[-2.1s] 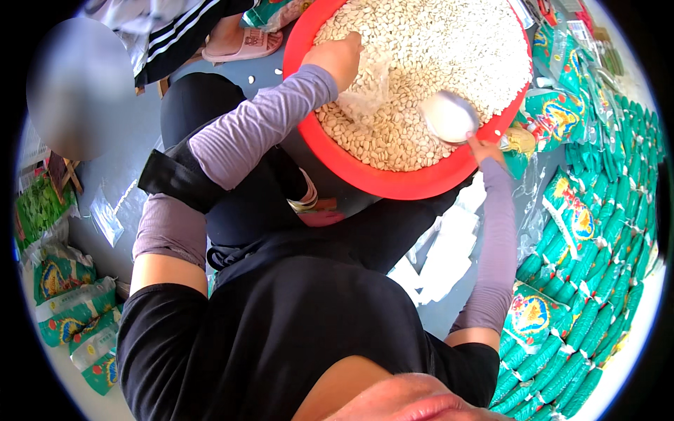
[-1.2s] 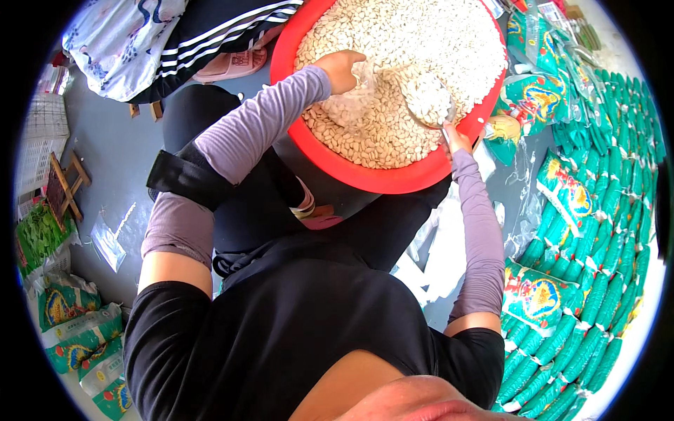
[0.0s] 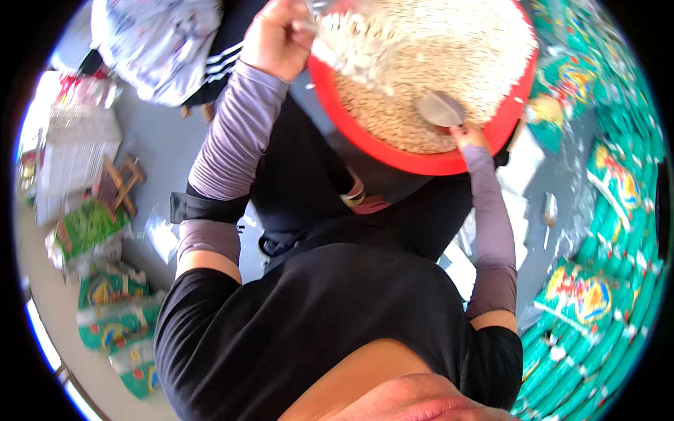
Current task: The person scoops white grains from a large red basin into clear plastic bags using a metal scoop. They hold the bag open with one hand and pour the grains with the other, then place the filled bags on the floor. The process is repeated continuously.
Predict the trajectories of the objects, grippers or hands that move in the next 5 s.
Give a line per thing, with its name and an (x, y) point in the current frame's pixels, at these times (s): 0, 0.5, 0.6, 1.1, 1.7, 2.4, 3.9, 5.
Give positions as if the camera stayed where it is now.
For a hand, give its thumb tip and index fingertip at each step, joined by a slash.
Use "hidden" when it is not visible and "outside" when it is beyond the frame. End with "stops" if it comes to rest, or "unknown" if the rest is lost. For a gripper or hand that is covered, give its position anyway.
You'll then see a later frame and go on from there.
clear plastic bag: (353, 47) (156, 153) (165, 156) hidden hidden hidden (273, 160) (273, 160)
clear plastic bag: hidden hidden hidden hidden (483, 179) (499, 178) hidden hidden
left hand: (303, 7)/outside (118, 129)/(109, 107) (129, 134)/(119, 118) (241, 106)/(241, 92) (210, 94)/(211, 88) (383, 82)/(391, 69) (245, 133)/(239, 135) (228, 103)/(219, 100)
right hand: (454, 125)/(462, 129) (489, 136)/(494, 134) (491, 137)/(494, 136) (514, 176)/(515, 175) (475, 190)/(486, 186) (514, 199)/(502, 204) (398, 170)/(396, 157) (389, 169)/(389, 152)

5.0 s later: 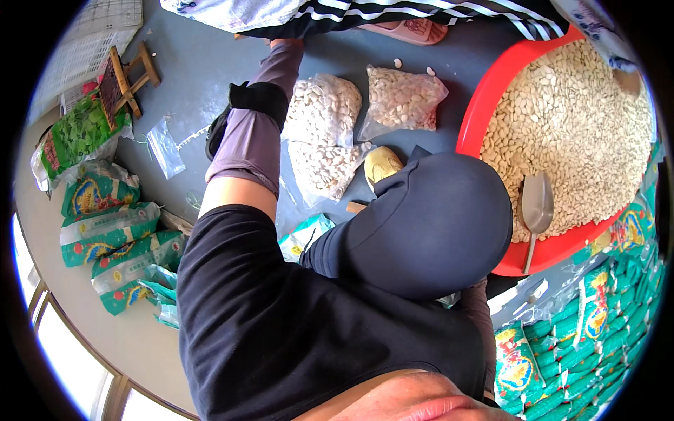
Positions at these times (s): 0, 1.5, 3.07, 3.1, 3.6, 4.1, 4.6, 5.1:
clear plastic bag: hidden hidden (444, 293) (443, 292) (445, 293) (446, 291) (439, 289) (441, 268)
left hand: (304, 25)/(293, 14) (301, 40)/(295, 38) (377, 75)/(390, 71) (378, 75)/(390, 70) (395, 67)/(394, 53) (409, 60)/(408, 54) (424, 74)/(419, 64) (561, 163)/(575, 138)
right hand: (462, 241)/(473, 226) (464, 238)/(474, 227) (467, 233)/(471, 245) (467, 233)/(470, 245) (468, 233)/(472, 246) (468, 233)/(472, 245) (466, 234)/(469, 246) (470, 234)/(472, 241)

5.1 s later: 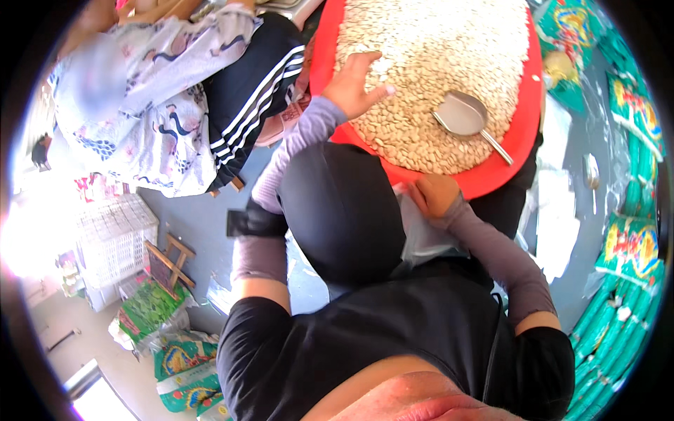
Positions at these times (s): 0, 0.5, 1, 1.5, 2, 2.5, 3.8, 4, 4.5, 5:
clear plastic bag: (423, 232) (459, 151) (450, 160) (427, 101) (387, 59) (439, 83) (458, 137) (482, 122) (439, 132) (434, 132)
clear plastic bag: hidden hidden hidden hidden (442, 182) (458, 224) hidden hidden (420, 196) (423, 179)
left hand: (376, 81)/(368, 59) (464, 123)/(437, 104) (435, 122)/(433, 110) (389, 68)/(389, 76) (295, 40)/(331, 28) (357, 53)/(366, 56) (428, 137)/(431, 112) (441, 131)/(447, 98) (426, 114)/(410, 110) (427, 101)/(426, 102)
right hand: (413, 188)/(425, 190) (493, 112)/(493, 110) (473, 129)/(474, 120) (452, 120)/(462, 98) (434, 156)/(443, 168) (499, 191)/(437, 121) (461, 120)/(471, 124) (455, 135)/(462, 136) (441, 110)/(436, 117) (470, 101)/(463, 115)

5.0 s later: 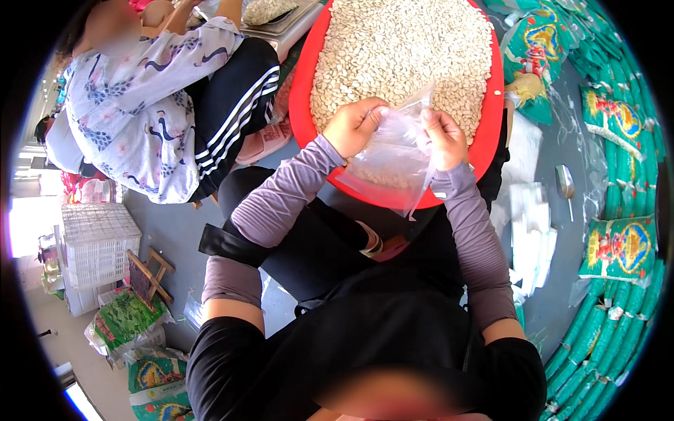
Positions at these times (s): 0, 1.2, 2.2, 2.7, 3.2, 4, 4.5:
metal scoop: (430, 133) (430, 133) (430, 133) (446, 122) (414, 138) (433, 105) (436, 108)
clear plastic bag: (395, 142) (417, 92) (381, 113) (381, 116) (385, 103) (363, 102) (379, 108)
clear plastic bag: (384, 184) (438, 186) (377, 199) (334, 171) (349, 146) (323, 170) (339, 169)
left hand: (387, 113)/(388, 116) (385, 117)/(384, 117) (374, 156)/(374, 146) (347, 108)/(343, 108) (340, 90)/(354, 85) (334, 119)/(330, 90) (356, 124)/(352, 92)
right hand: (427, 113)/(422, 126) (467, 113)/(435, 104) (401, 147)/(406, 136) (465, 128)/(472, 126) (421, 144)/(431, 153) (461, 116)/(466, 129) (468, 117)/(471, 130)

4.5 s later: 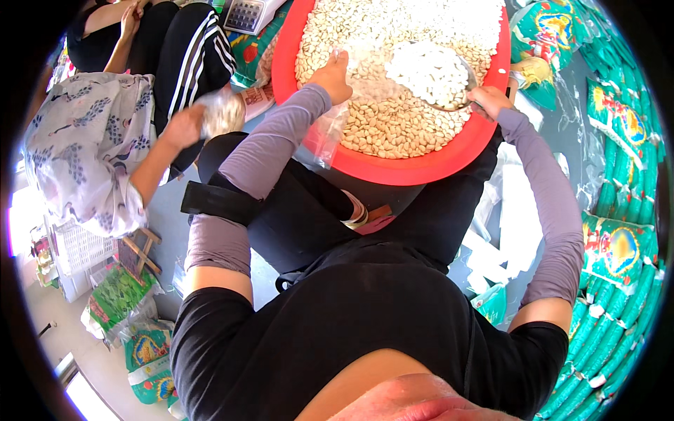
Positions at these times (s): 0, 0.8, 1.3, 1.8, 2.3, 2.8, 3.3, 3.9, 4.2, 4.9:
metal scoop: (434, 76) (429, 49) (399, 62) (426, 70) (370, 63) (365, 64) (427, 71) (416, 102) (417, 102) (416, 111)
clear plastic bag: (371, 72) (352, 67) (354, 74) (363, 76) (355, 69) (344, 75) (334, 69) (178, 137) (228, 150) hidden
clear plastic bag: (324, 135) (329, 138) (320, 133) (331, 135) (329, 143) (342, 124) (326, 129) (182, 208) (242, 194) (323, 134)
left hand: (344, 87)/(341, 53) (325, 78)/(309, 49) (325, 77)/(323, 45) (340, 74)/(333, 40) (346, 79)/(340, 47) (336, 66)/(320, 43) (303, 69)/(304, 44) (132, 162)/(128, 119) (208, 151)/(204, 125) (370, 60)/(382, 28)
right hand: (469, 90)/(472, 104) (459, 64)/(472, 68) (413, 84)/(415, 91) (462, 88)/(461, 99) (398, 63)/(407, 75) (394, 73)/(408, 69) (455, 89)/(453, 105) (434, 100)/(445, 90) (426, 102)/(434, 92) (336, 103)/(330, 87)

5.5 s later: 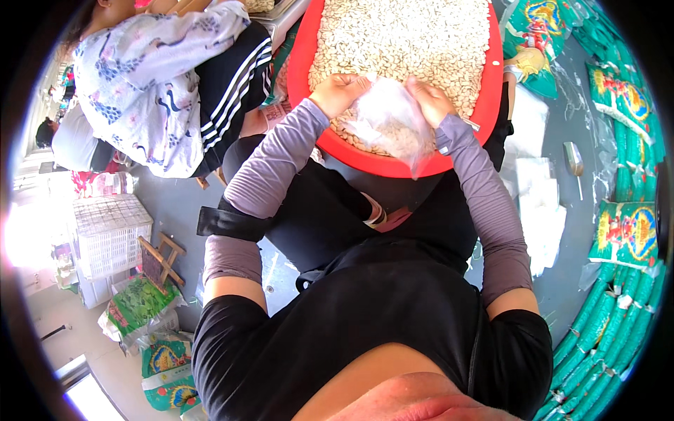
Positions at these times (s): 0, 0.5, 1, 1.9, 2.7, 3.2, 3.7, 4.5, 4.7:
metal scoop: (419, 105) (419, 105) (419, 105) (408, 87) (428, 69) (420, 108) (415, 82) (421, 81) (425, 72)
clear plastic bag: (390, 121) (393, 122) (369, 139) (376, 129) (385, 127) (389, 131) (352, 110) (354, 111) (357, 115)
left hand: (371, 81)/(373, 91) (360, 104)/(356, 101) (361, 93)/(348, 108) (361, 100)/(351, 107) (370, 110)/(367, 96) (379, 102)/(381, 80) (334, 101)/(346, 80) (330, 122)/(333, 99) (332, 118)/(339, 98)
right hand: (415, 76)/(403, 87) (406, 62)/(401, 71) (385, 86)/(396, 78) (414, 100)/(422, 105) (453, 72)/(457, 85) (440, 96)/(454, 100) (444, 81)/(455, 84) (443, 85)/(444, 91) (450, 73)/(450, 79)

